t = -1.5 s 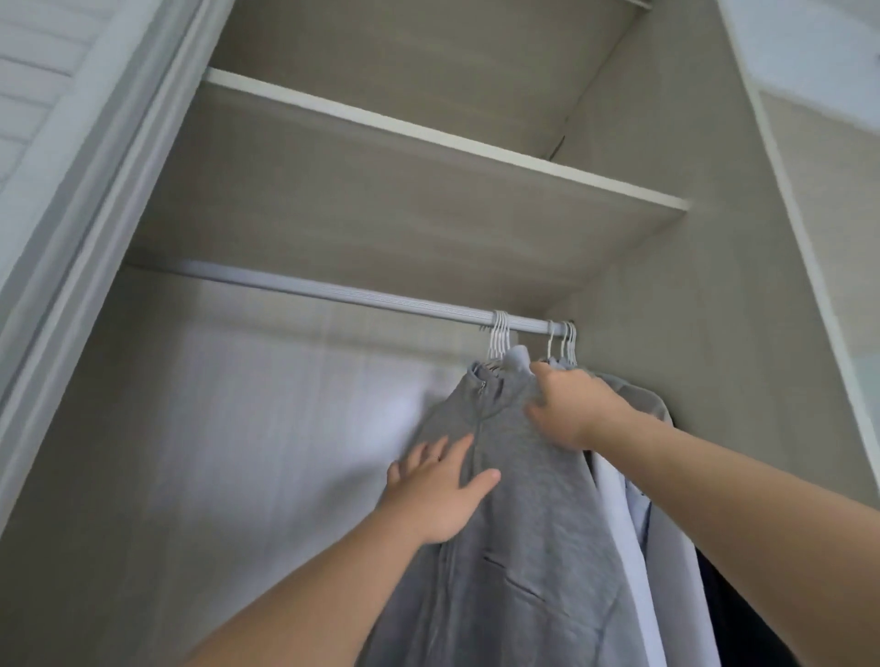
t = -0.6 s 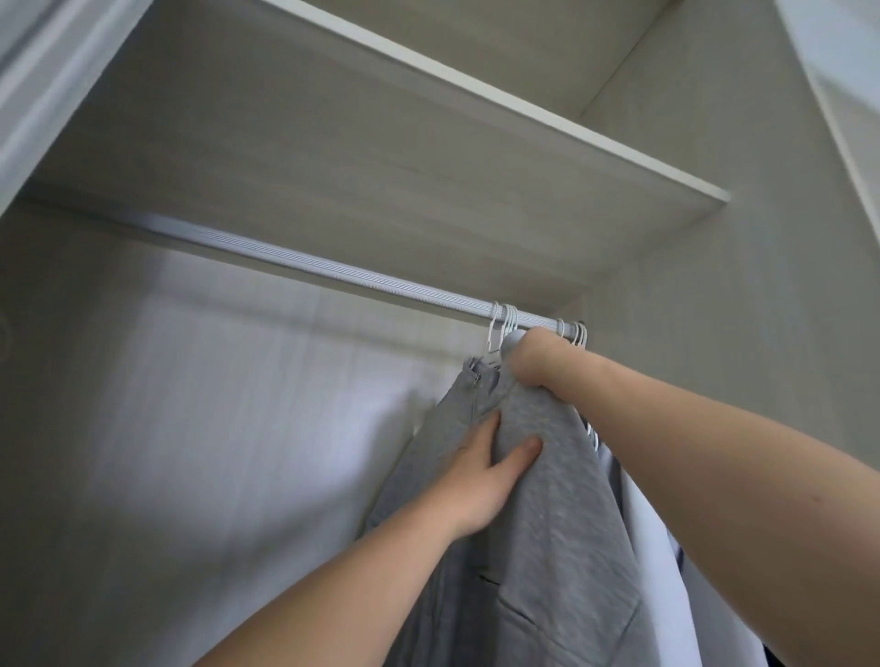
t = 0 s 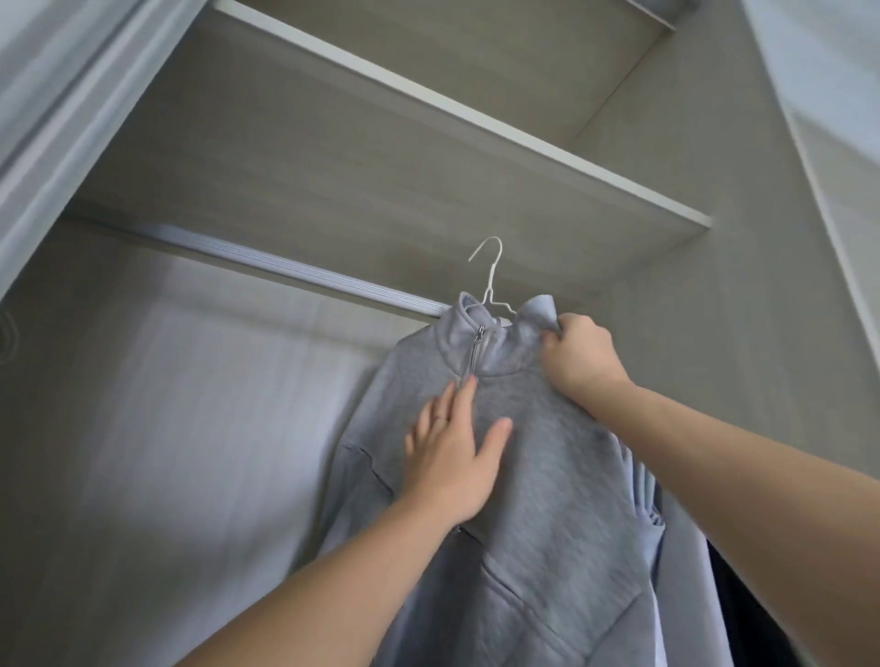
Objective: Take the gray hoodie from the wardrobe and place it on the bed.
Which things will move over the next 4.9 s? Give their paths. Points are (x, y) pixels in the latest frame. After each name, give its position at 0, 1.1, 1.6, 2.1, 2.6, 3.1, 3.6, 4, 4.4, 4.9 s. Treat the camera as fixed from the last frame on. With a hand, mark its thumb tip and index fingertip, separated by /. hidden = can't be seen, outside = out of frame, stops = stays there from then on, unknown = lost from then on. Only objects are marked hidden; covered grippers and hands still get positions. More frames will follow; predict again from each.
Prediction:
left hand: (502, 415)/(469, 371) outside unknown

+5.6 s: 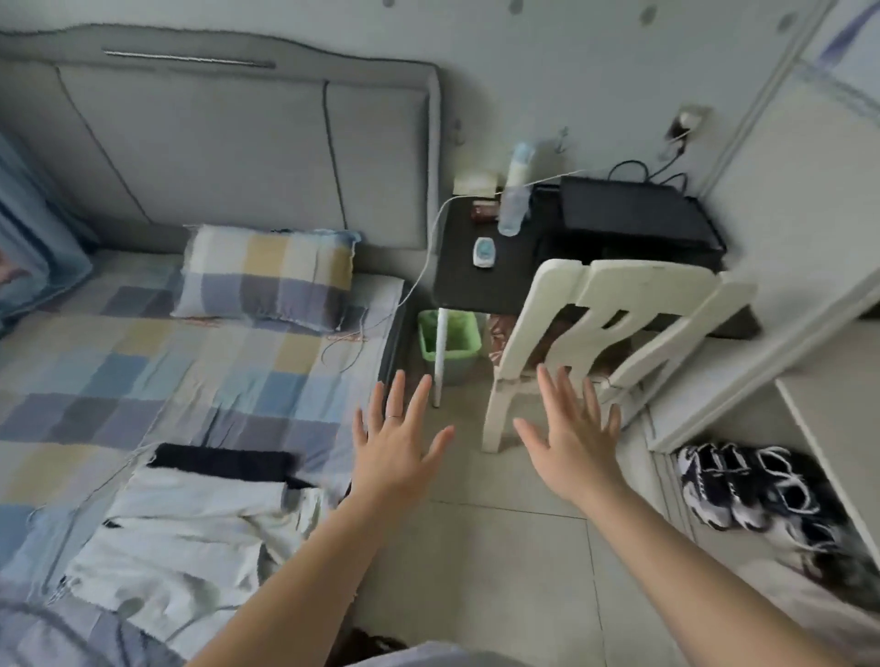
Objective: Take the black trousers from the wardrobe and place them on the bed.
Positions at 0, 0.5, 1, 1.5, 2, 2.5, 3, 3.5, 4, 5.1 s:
left hand: (449, 423)/(424, 372) (731, 296)/(743, 252) outside unknown
right hand: (518, 412)/(543, 361) (798, 322)/(872, 292) outside unknown

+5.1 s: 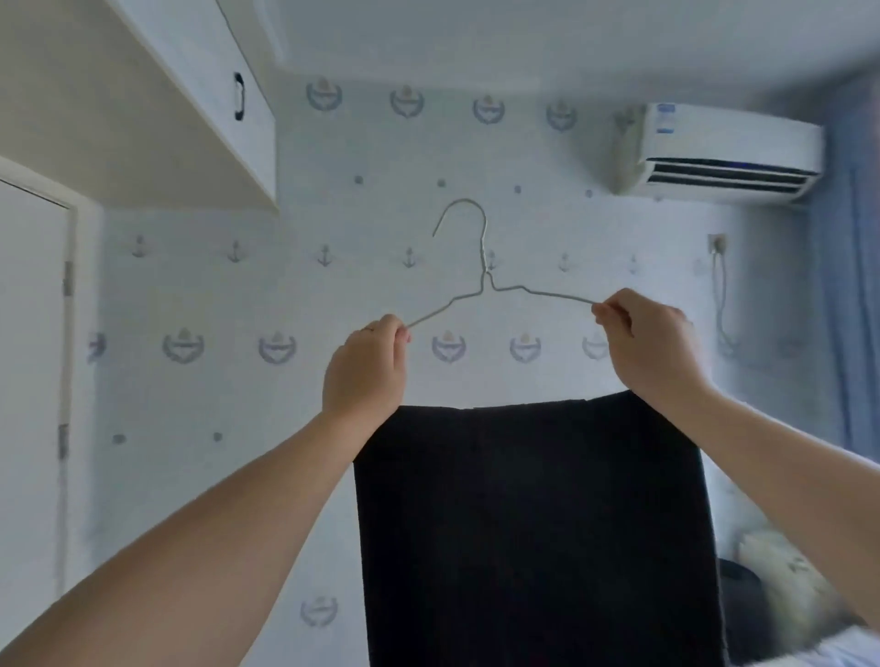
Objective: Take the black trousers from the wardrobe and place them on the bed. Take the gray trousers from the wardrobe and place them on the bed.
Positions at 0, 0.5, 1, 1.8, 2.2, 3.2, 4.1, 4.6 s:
black trousers: (539, 536) outside outside outside outside outside outside hidden
left hand: (394, 326)/(398, 339) (675, 527)/(647, 543) outside outside outside outside unknown
right hand: (601, 300)/(602, 322) outside outside outside outside outside unknown

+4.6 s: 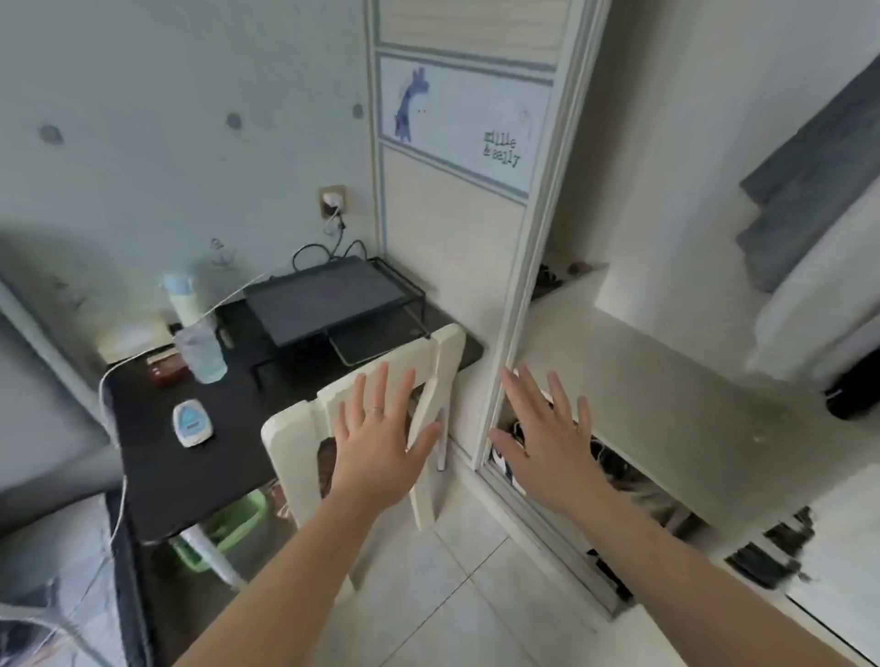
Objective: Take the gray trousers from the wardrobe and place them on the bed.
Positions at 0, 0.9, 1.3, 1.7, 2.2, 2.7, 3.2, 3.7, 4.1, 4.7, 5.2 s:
gray trousers: (811, 186) (811, 186) (811, 186) outside outside outside outside outside outside hidden hidden
left hand: (437, 415)/(408, 364) outside outside outside outside outside outside outside outside unknown
right hand: (494, 422)/(507, 366) outside outside outside outside outside outside outside outside unknown

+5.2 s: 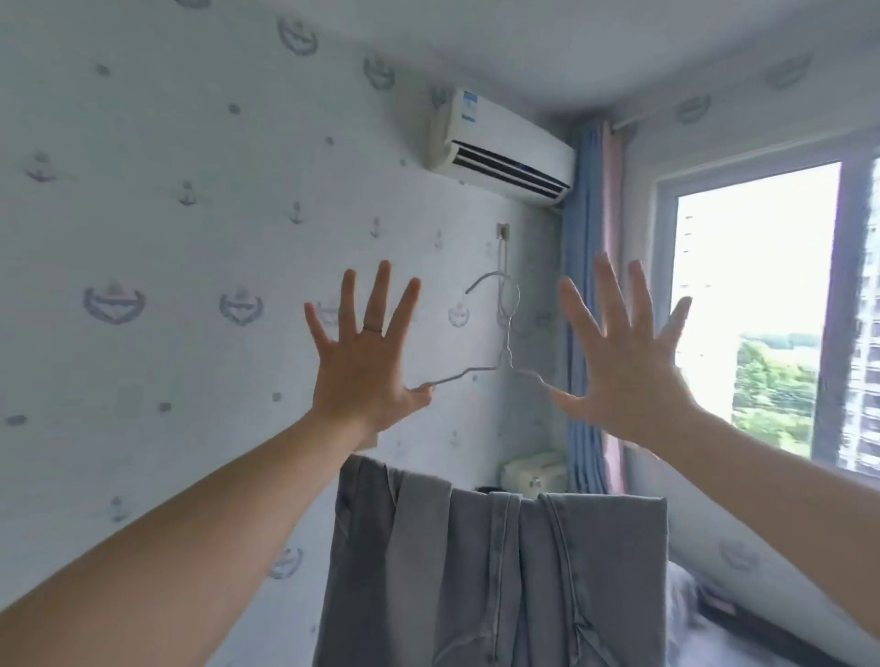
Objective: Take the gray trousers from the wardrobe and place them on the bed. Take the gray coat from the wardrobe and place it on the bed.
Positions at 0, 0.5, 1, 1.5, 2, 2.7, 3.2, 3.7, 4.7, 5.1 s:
gray trousers: (495, 578) (609, 660) outside outside outside outside outside outside hidden hidden
left hand: (439, 387)/(409, 276) (592, 516)/(586, 423) (669, 592)/(679, 502) outside outside outside outside outside unknown
right hand: (544, 391)/(571, 279) (682, 532)/(701, 442) (798, 663)/(801, 547) outside outside outside outside outside unknown

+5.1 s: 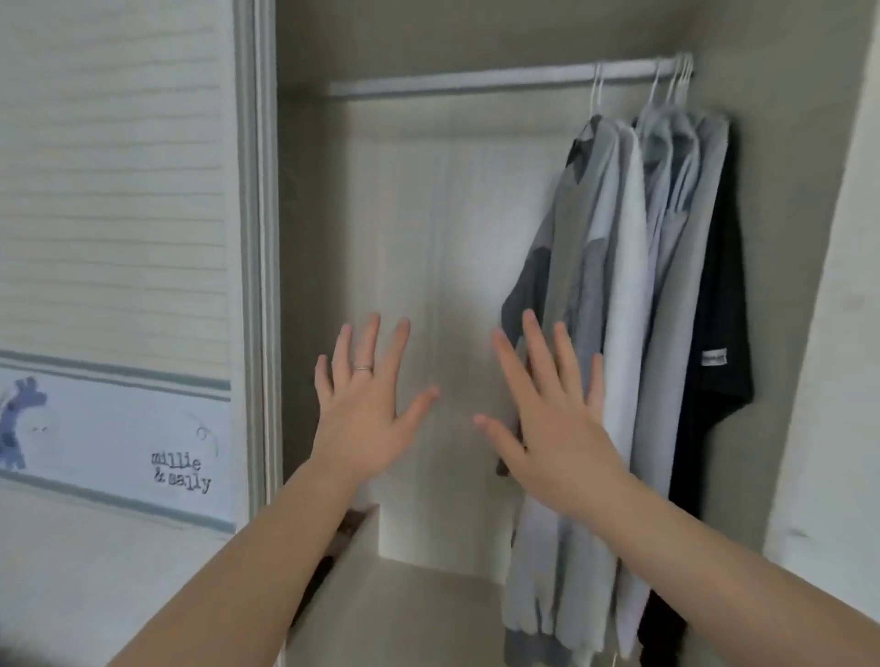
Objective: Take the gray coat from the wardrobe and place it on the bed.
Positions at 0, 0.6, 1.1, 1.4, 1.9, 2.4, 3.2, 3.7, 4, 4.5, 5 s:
gray coat with dark collar: (564, 371) (564, 371) (585, 257) (580, 257) (585, 273) (577, 264) (827, 239) hidden hidden hidden hidden
left hand: (435, 383)/(404, 319) (508, 232)/(497, 185) (565, 202)/(555, 179) (579, 180)/(576, 172) (588, 194)/(579, 176) (569, 189)/(559, 163) (664, 61)/(640, 25) unknown
right hand: (478, 412)/(502, 329) (549, 160)/(565, 112) (588, 132)/(592, 132) (580, 126)/(580, 124) (593, 123)/(594, 119) (599, 85)/(608, 99) outside unknown

